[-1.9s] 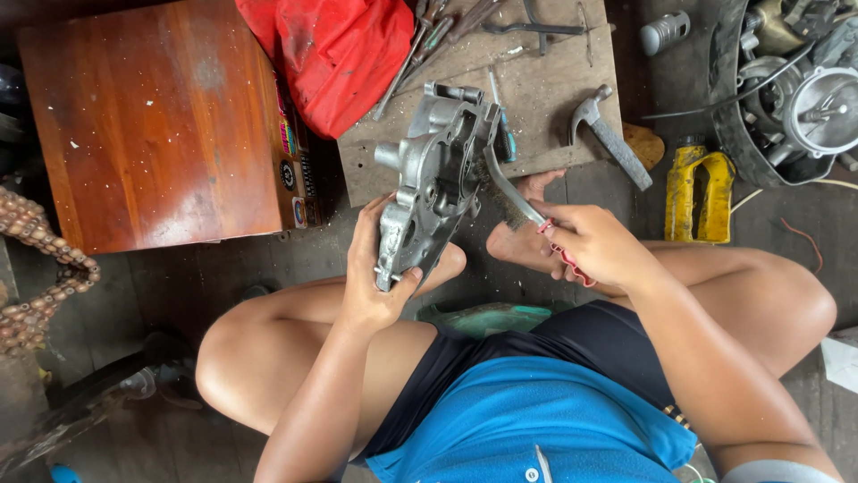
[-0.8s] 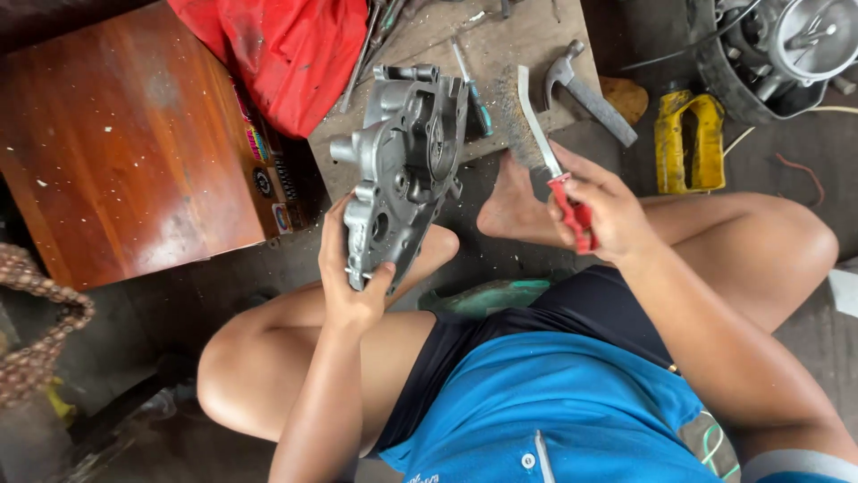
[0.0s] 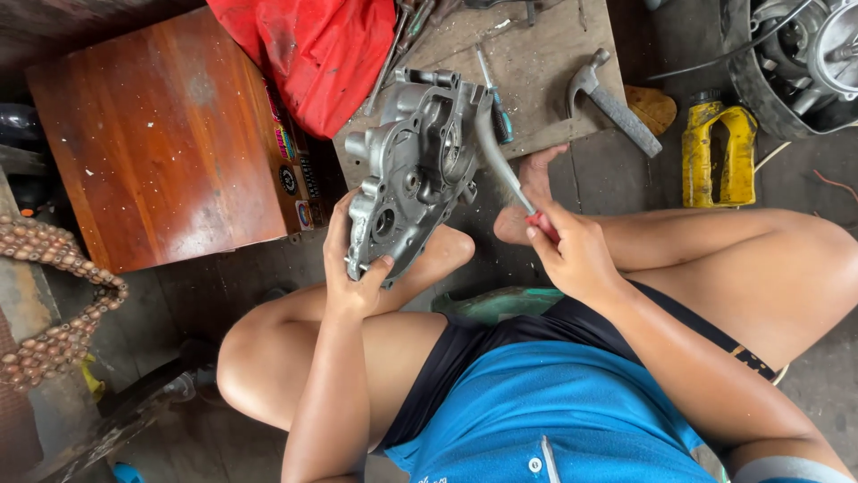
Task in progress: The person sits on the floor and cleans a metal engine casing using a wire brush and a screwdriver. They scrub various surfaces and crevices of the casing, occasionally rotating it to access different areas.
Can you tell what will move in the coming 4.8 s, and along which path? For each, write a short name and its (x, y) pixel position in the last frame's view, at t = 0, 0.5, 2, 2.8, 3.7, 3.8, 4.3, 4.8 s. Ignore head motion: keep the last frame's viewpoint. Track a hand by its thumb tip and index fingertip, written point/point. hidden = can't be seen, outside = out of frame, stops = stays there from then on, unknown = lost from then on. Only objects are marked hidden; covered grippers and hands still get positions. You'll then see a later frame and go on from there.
grey metal engine casing: (413, 174) (417, 173) (360, 151) (411, 215) (408, 217) (409, 217) (422, 212) (431, 208)
red-handled wire brush: (517, 196) (518, 200) (495, 149) (532, 142) (427, 146) (432, 165) (424, 122) (448, 145)
left hand: (387, 260)/(369, 192) (389, 261)/(370, 190) (294, 221)/(292, 196) (376, 253)/(347, 244) (395, 268)/(359, 216) (394, 268)/(359, 218) (399, 275)/(364, 223) (414, 270)/(379, 223)
right hand: (530, 231)/(526, 202) (549, 220)/(532, 202) (500, 181)/(502, 144) (507, 187)/(531, 167) (441, 191)/(424, 149) (451, 211)/(434, 166) (441, 166)/(426, 118) (471, 194)/(448, 150)

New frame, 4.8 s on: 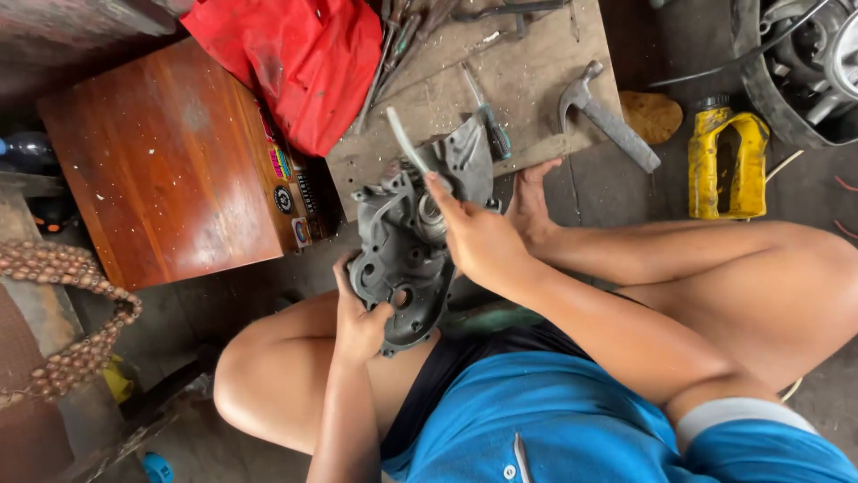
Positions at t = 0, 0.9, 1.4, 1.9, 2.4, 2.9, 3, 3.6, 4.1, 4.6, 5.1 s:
grey metal engine casing: (413, 235) (414, 245) (419, 238) (426, 243) (435, 242) (435, 238) (432, 236) (426, 246) (432, 239) (441, 235) (441, 238)
red-handled wire brush: (426, 174) (443, 153) (459, 201) (444, 143) (474, 206) (461, 182) (456, 181) (431, 159) (474, 212) (515, 239) (521, 238)
left hand: (396, 298)/(362, 251) (408, 304)/(377, 243) (402, 304)/(373, 251) (411, 307)/(387, 255) (411, 320)/(391, 271) (414, 318)/(396, 269) (411, 318)/(390, 268) (417, 313)/(383, 267) (409, 310)/(385, 266) (410, 319)/(396, 270) (407, 323)/(397, 274)
right hand: (452, 222)/(427, 180) (461, 202)/(444, 161) (490, 239)/(461, 205) (468, 189)/(445, 152) (482, 246)/(471, 213) (480, 226)/(468, 184) (473, 227)/(455, 185) (461, 201)/(436, 167) (497, 254)/(480, 223) (525, 274)/(518, 244) (544, 262)/(533, 238)

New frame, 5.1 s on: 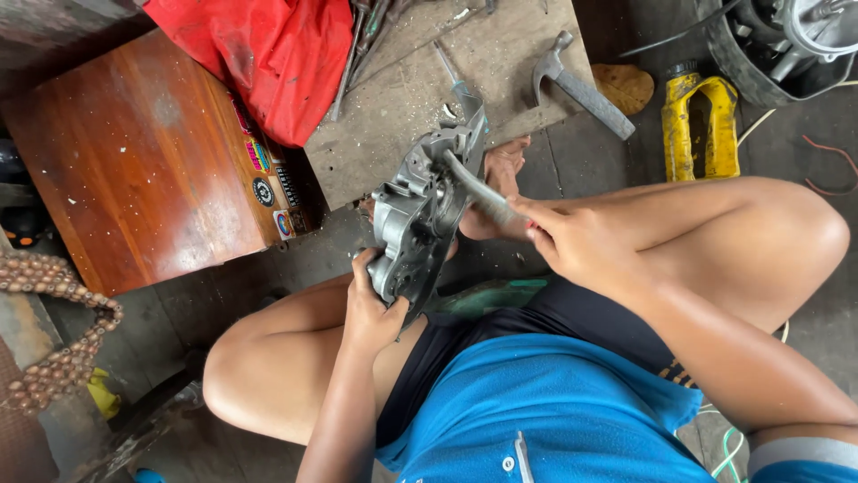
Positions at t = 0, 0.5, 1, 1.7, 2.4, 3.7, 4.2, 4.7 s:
grey metal engine casing: (422, 212) (428, 214) (427, 220) (419, 222) (404, 224) stops
red-handled wire brush: (500, 203) (494, 192) (486, 210) (478, 214) (427, 177) (404, 154) (406, 150) (408, 158)
left hand: (395, 300)/(381, 252) (404, 300)/(384, 249) (403, 304)/(381, 252) (398, 295)/(373, 251) (395, 281)/(360, 244) (390, 291)/(361, 245) stops
right hand: (525, 224)/(512, 201) (534, 235)/(521, 222) (509, 254)/(494, 234) (509, 250)/(496, 223) (452, 219)/(433, 183) (451, 176)/(419, 159) (442, 180)/(419, 157) (456, 187)/(421, 156)

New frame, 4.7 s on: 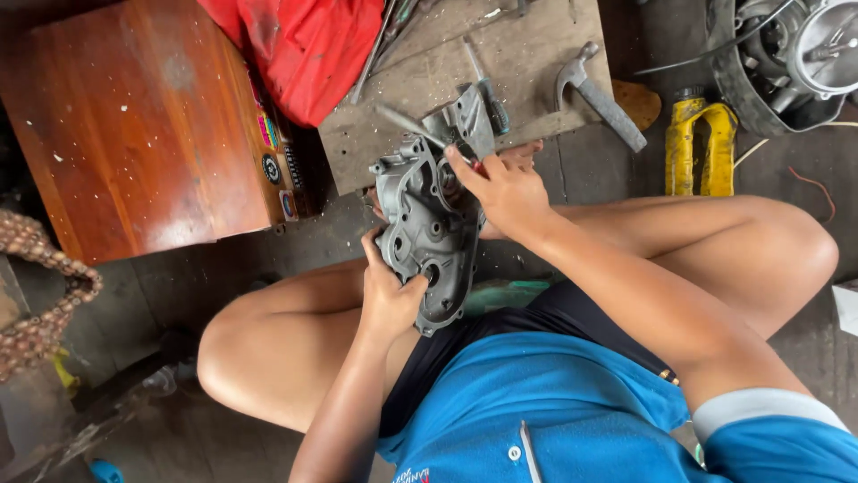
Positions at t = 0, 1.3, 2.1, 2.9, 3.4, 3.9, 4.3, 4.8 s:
grey metal engine casing: (432, 215) (437, 215) (426, 208) (449, 194) (479, 143) (516, 140) (522, 126) (506, 135)
red-handled wire brush: (440, 145) (468, 143) (509, 156) (521, 149) (573, 120) (577, 74) (564, 55) (558, 8)
left hand: (413, 278)/(386, 227) (422, 282)/(398, 227) (405, 252)/(381, 227) (432, 261)/(408, 225) (478, 210)/(440, 171) (518, 224)/(484, 171) (536, 212)/(503, 155) (514, 213)/(485, 159)
right hand: (483, 179)/(454, 144) (483, 185)/(469, 148) (516, 198)/(517, 155) (529, 189)/(528, 147) (565, 164)/(588, 112) (565, 144)/(582, 88) (549, 138)/(568, 72) (575, 99)/(571, 24)

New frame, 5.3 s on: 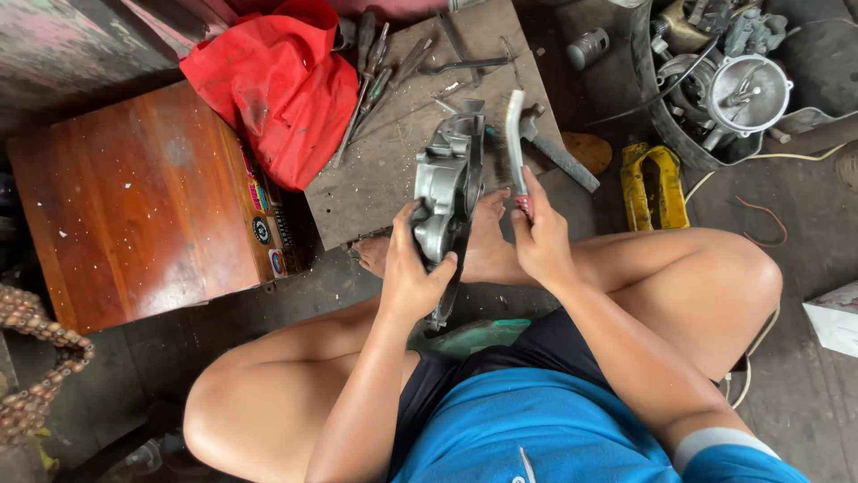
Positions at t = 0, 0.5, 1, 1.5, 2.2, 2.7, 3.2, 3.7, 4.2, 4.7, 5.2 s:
grey metal engine casing: (449, 195) (437, 201) (447, 202) (453, 197) (434, 204) (448, 200) (448, 190) (407, 201) (409, 196) (473, 186) (466, 171)
red-handled wire brush: (517, 177) (488, 145) (504, 72) (502, 156) (460, 106) (487, 139) (502, 194) (509, 198) (507, 197) (561, 190) (550, 186)
left hand: (453, 256)/(417, 198) (438, 253)/(404, 198) (456, 264)/(423, 216) (468, 264)/(430, 212) (452, 258)/(409, 209) (459, 266)/(424, 210) (460, 260)/(424, 208) (376, 243)/(360, 204) (376, 249)/(357, 201) (431, 239)/(409, 169) (447, 191)/(421, 137)
right hand: (517, 216)/(526, 171) (493, 193)/(493, 149) (501, 130)/(506, 82) (509, 205)/(507, 162) (474, 154)/(464, 106) (499, 188)/(492, 144) (515, 238)/(510, 201) (519, 238)/(518, 201) (515, 235)/(518, 201) (551, 215)/(560, 191) (541, 212)/(548, 188)

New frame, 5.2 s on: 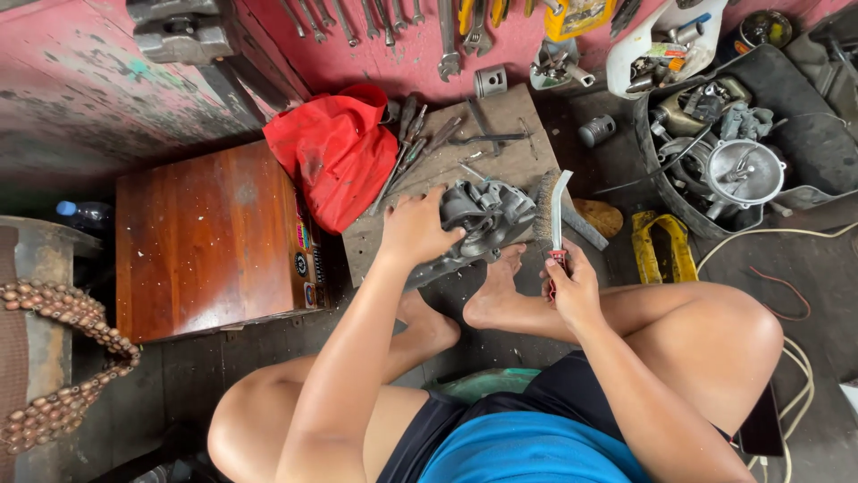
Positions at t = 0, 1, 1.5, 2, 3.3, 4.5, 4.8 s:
grey metal engine casing: (480, 219) (470, 170) (449, 183) (465, 198) (440, 199) (442, 195) (452, 195)
red-handled wire brush: (556, 239) (587, 245) (557, 232) (507, 229) (508, 244) (513, 241) (499, 237)
left hand: (462, 234)/(443, 190) (438, 236)/(421, 208) (444, 263)/(415, 235) (452, 294)/(437, 252) (426, 215)/(421, 180) (425, 195)/(424, 163) (434, 198)/(437, 165)
right hand: (548, 261)/(555, 241) (562, 265)/(572, 257) (523, 254)/(532, 251) (453, 267)/(485, 242) (520, 257)/(533, 257) (524, 249)/(528, 243) (503, 245)/(510, 236)

